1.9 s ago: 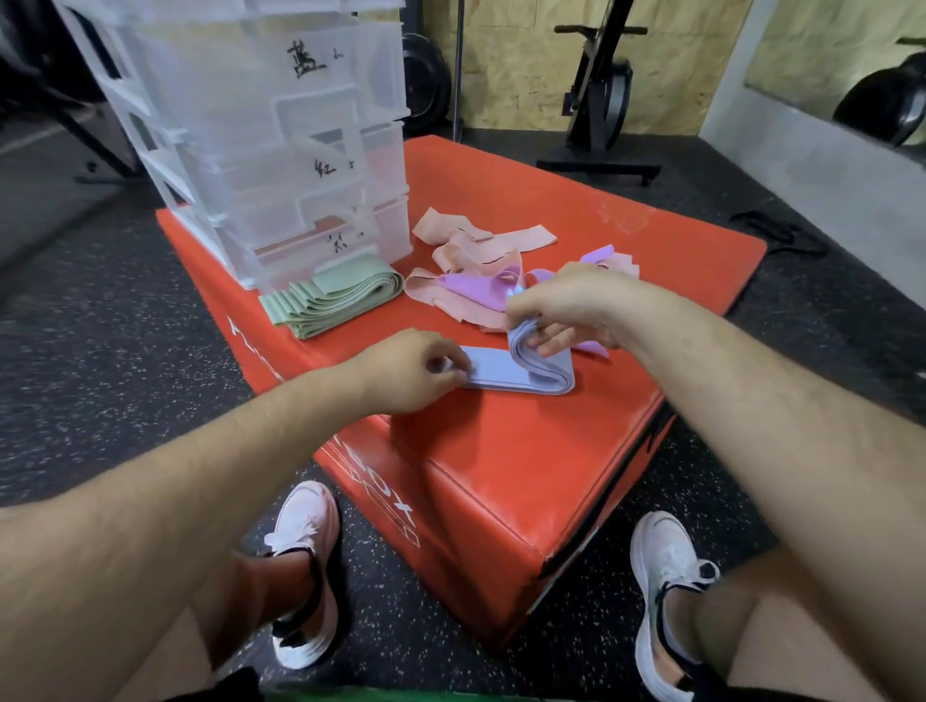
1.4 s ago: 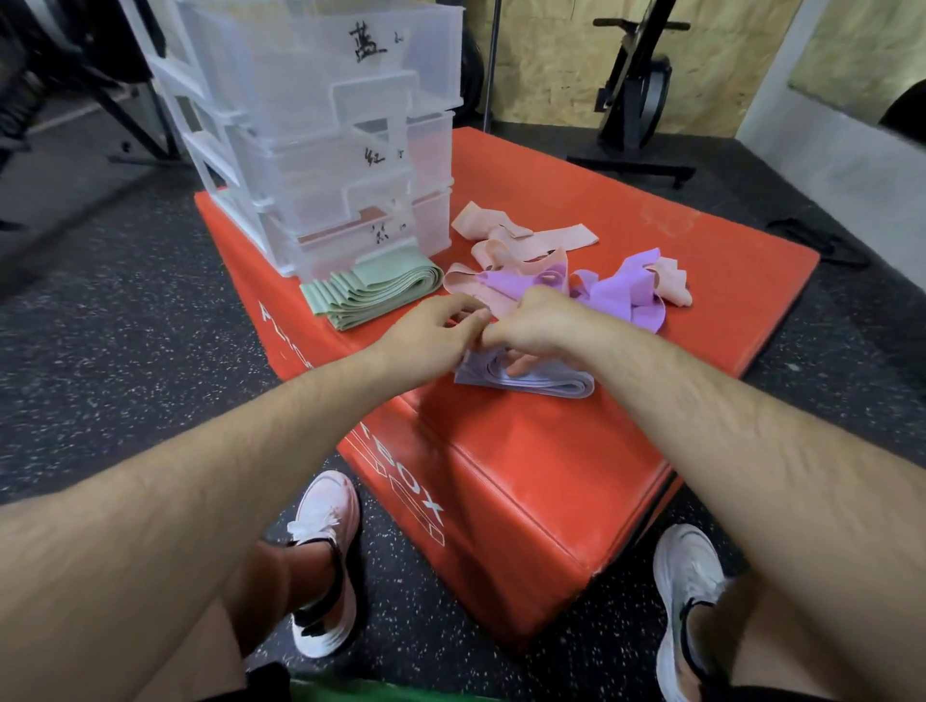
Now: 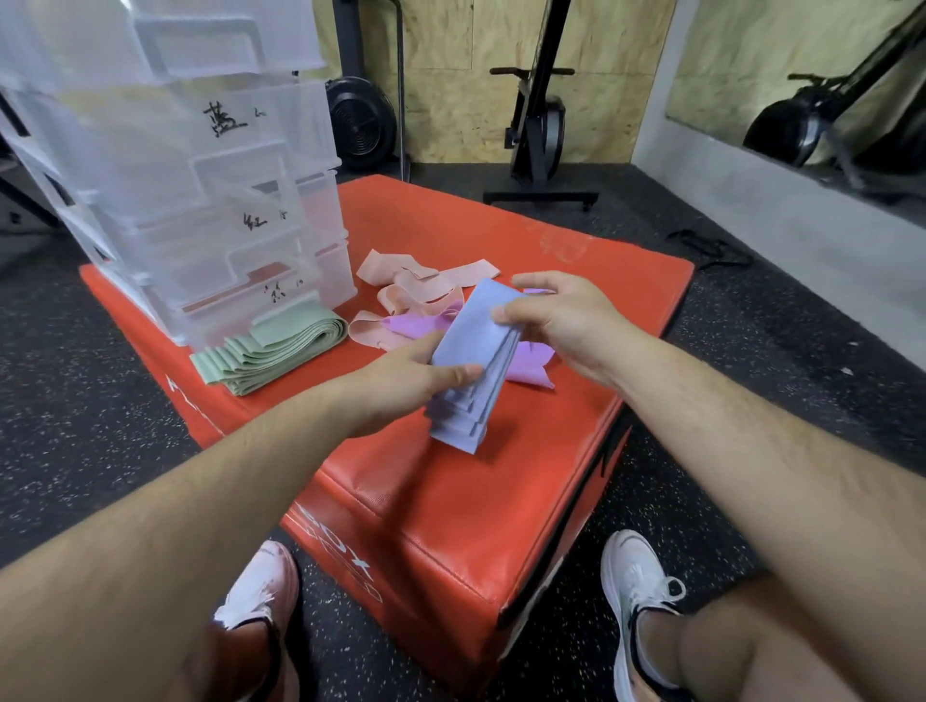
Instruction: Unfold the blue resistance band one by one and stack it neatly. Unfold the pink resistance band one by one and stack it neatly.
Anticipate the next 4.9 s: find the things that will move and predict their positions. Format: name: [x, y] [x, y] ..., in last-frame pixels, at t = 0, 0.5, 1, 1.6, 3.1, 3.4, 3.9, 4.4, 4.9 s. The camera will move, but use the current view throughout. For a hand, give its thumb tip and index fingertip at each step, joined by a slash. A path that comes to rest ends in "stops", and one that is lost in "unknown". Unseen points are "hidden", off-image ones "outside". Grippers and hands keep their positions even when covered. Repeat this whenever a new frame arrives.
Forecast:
stack of blue resistance bands: [472, 365] [568, 311] [546, 297] [319, 289] [361, 286] [355, 286] [366, 304] stops
pink resistance band: [379, 333] [379, 333] [379, 333] [386, 326] [483, 295] [483, 295] [483, 295] [483, 295] [483, 304]
pink resistance band: [412, 298] [412, 298] [412, 298] [404, 292] [457, 266] stops
purple resistance band: [417, 324] [417, 324] [417, 324] [409, 334] [457, 289] stops
left hand: [480, 372]/[482, 349] [570, 337]/[547, 302] [521, 305]/[516, 292] [327, 295]/[326, 281] [364, 304]/[363, 294] [363, 326]/[372, 329] [465, 330]/[465, 314] [452, 330]/[451, 332] [460, 356]/[461, 352]
right hand: [496, 316]/[505, 293] [552, 310]/[561, 287] [524, 296]/[518, 267] [397, 348]/[389, 311] [369, 301]/[372, 286] [386, 306]/[387, 302] [493, 326]/[481, 313] [527, 338]/[515, 335] [483, 314]/[487, 305]

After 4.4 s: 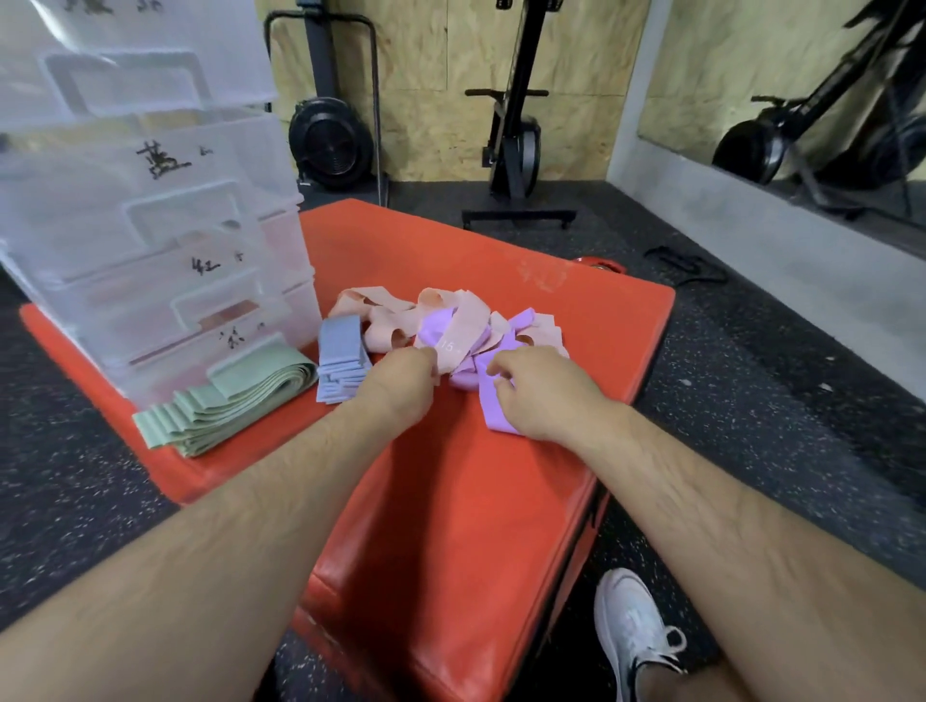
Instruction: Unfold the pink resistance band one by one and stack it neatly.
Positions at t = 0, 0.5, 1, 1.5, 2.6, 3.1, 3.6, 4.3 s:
pink resistance band: [460, 333] [459, 344] [432, 365] [395, 334] [371, 340] [399, 421] [376, 428] [389, 437]
purple resistance band: [434, 327] [434, 327] [434, 327] [434, 327] [434, 327] [434, 327] [473, 353] [476, 393]
left hand: [427, 372]/[427, 373] [435, 409]/[436, 405] [424, 312]/[424, 319] [363, 265]/[364, 276] [231, 294]/[242, 307] [395, 343]/[394, 356] [398, 406]/[342, 421] [294, 318]/[339, 353]
right hand: [507, 384]/[495, 379] [459, 358]/[464, 347] [442, 338]/[433, 297] [383, 306]/[365, 297] [492, 385]/[496, 377] [444, 386]/[442, 386] [500, 320]/[484, 287] [491, 410]/[500, 409]

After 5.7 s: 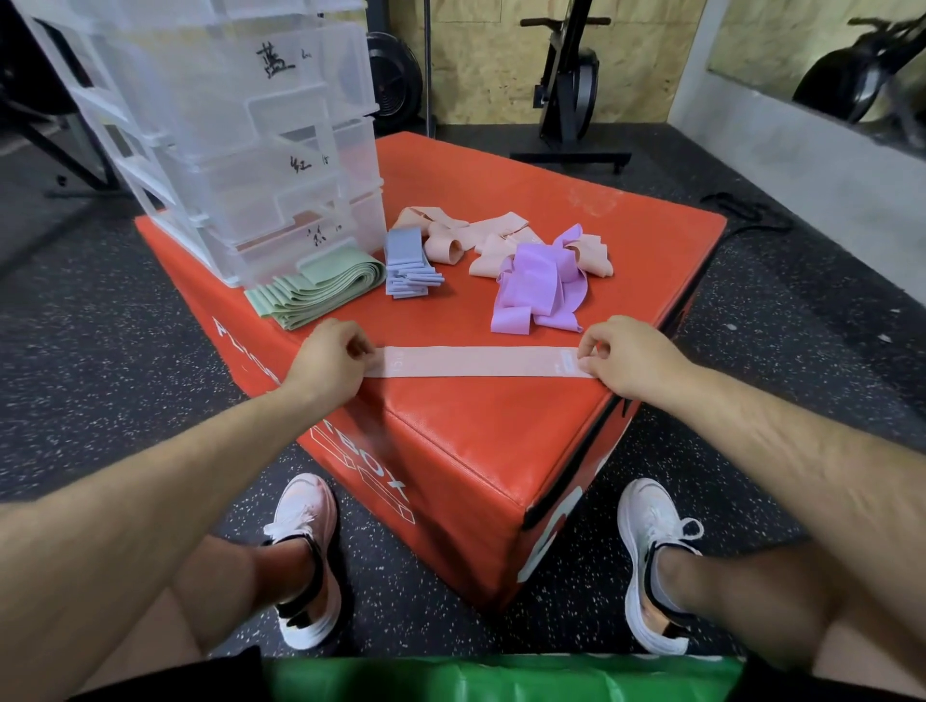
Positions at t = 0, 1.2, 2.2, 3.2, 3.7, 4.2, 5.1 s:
pink resistance band: [495, 258] [481, 218] [478, 238] [466, 260] [469, 270] [454, 253] [474, 303]
left hand: [373, 359]/[369, 355] [459, 227]/[465, 216] [480, 157]/[487, 156] [479, 194]/[468, 177] [474, 188]/[462, 194] [391, 139]/[387, 163] [357, 270]/[353, 278]
right hand: [583, 362]/[583, 363] [496, 211]/[480, 212] [538, 165]/[519, 156] [488, 200]/[481, 181] [472, 204]/[453, 211] [477, 293]/[482, 275] [594, 303]/[573, 310]

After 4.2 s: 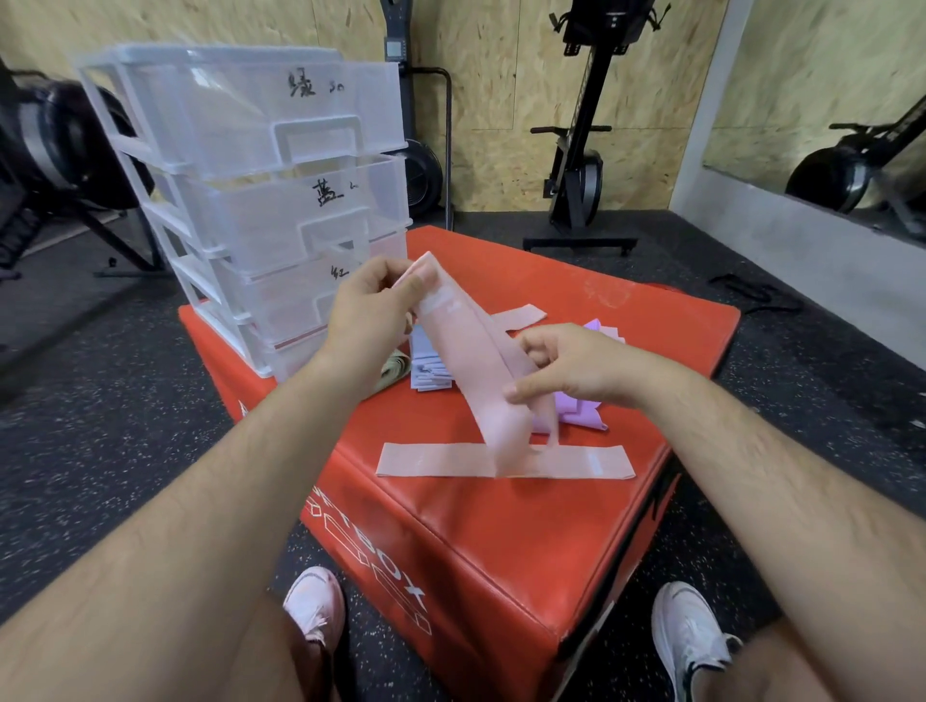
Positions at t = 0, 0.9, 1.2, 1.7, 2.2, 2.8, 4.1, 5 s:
pink resistance band: [485, 365] [500, 405] [502, 429] [506, 453] [503, 457] stops
pink resistance band: hidden [469, 343] [469, 343] [469, 343] [469, 343] [469, 343] [497, 302] [526, 371]
left hand: [428, 264]/[424, 283] [388, 371]/[383, 380] [388, 377]/[380, 384] [401, 442]/[389, 441] [405, 443]/[383, 436] [414, 416]/[401, 426] [489, 320]/[474, 289] [494, 297]/[483, 332]
right hand: [506, 400]/[509, 381] [620, 407]/[600, 414] [625, 408]/[613, 427] [624, 448]/[616, 421] [621, 452]/[615, 445] [599, 404]/[601, 413] [528, 296]/[506, 271] [529, 326]/[527, 332]

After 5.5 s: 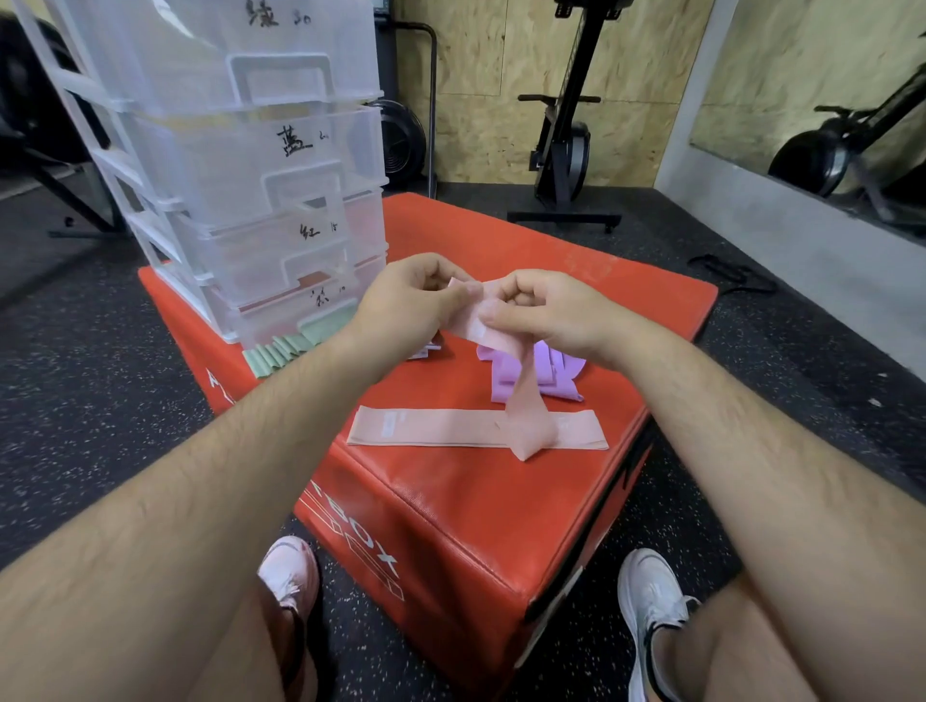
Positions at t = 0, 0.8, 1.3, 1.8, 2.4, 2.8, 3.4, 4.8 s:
pink resistance band: [518, 362] [494, 387] [480, 424] stops
pink resistance band: [432, 288] [432, 288] [432, 288] [432, 288] [432, 288] [424, 277] [453, 255] [466, 314]
pink resistance band: [490, 290] [490, 290] [490, 290] [490, 290] [490, 290] [490, 290] [484, 296] [475, 337]
left hand: [478, 284]/[472, 291] [392, 351]/[373, 362] [388, 404]/[369, 403] [376, 423]/[372, 419] [421, 326]/[425, 307] [426, 305]/[432, 289] [412, 292]/[418, 282] [443, 265]/[440, 276]
right hand: [484, 316]/[491, 317] [607, 403]/[600, 395] [583, 421]/[590, 408] [581, 422]/[593, 424] [485, 325]/[468, 321] [443, 291]/[436, 271] [482, 262]/[483, 262] [468, 313]/[465, 306]

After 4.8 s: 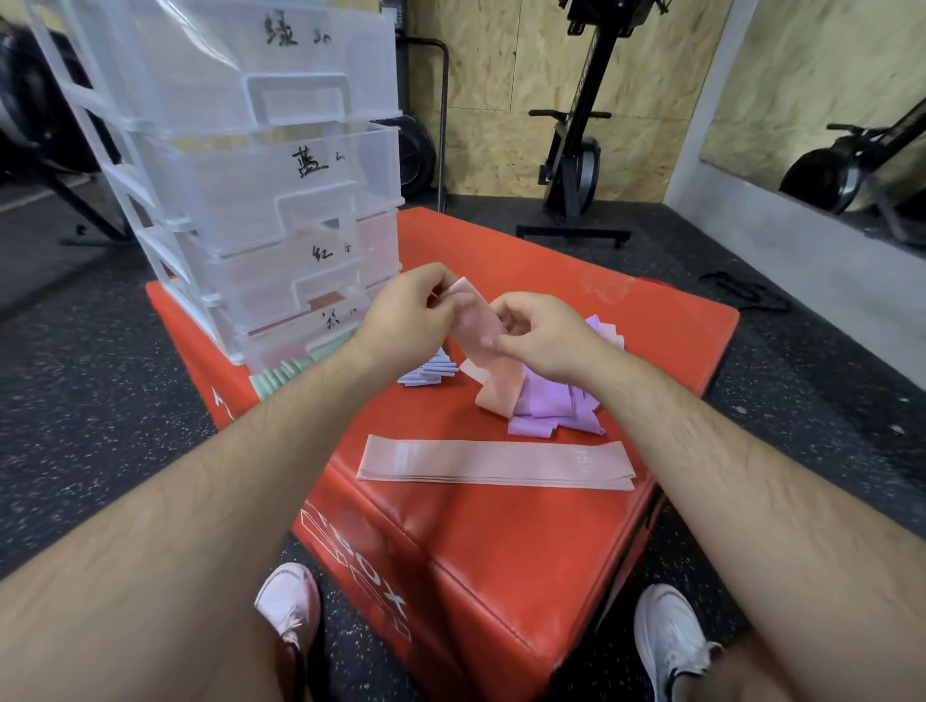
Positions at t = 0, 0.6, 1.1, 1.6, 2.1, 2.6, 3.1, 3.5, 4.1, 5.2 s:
pink resistance band: [485, 344] [445, 332] [496, 410] [491, 455] [495, 457] stops
pink resistance band: [479, 375] [479, 375] [479, 375] [479, 375] [479, 375] [479, 375] [483, 345] [489, 348] [470, 357] [507, 460]
left hand: [462, 293]/[458, 304] [352, 277]/[358, 285] [383, 394]/[367, 402] [387, 445]/[368, 436] [386, 448]/[372, 453] [461, 378]/[459, 370] [445, 353]/[451, 350] [480, 303]/[482, 325] [461, 310]/[447, 322] [400, 410]/[378, 432]
right hand: [486, 342]/[484, 335] [557, 370]/[548, 371] [603, 409]/[601, 400] [603, 459]/[604, 457] [602, 462]/[605, 465] [500, 384]/[497, 401] [500, 359]/[488, 371] [498, 342]/[485, 335] [471, 360]/[481, 357] [607, 439]/[614, 448]

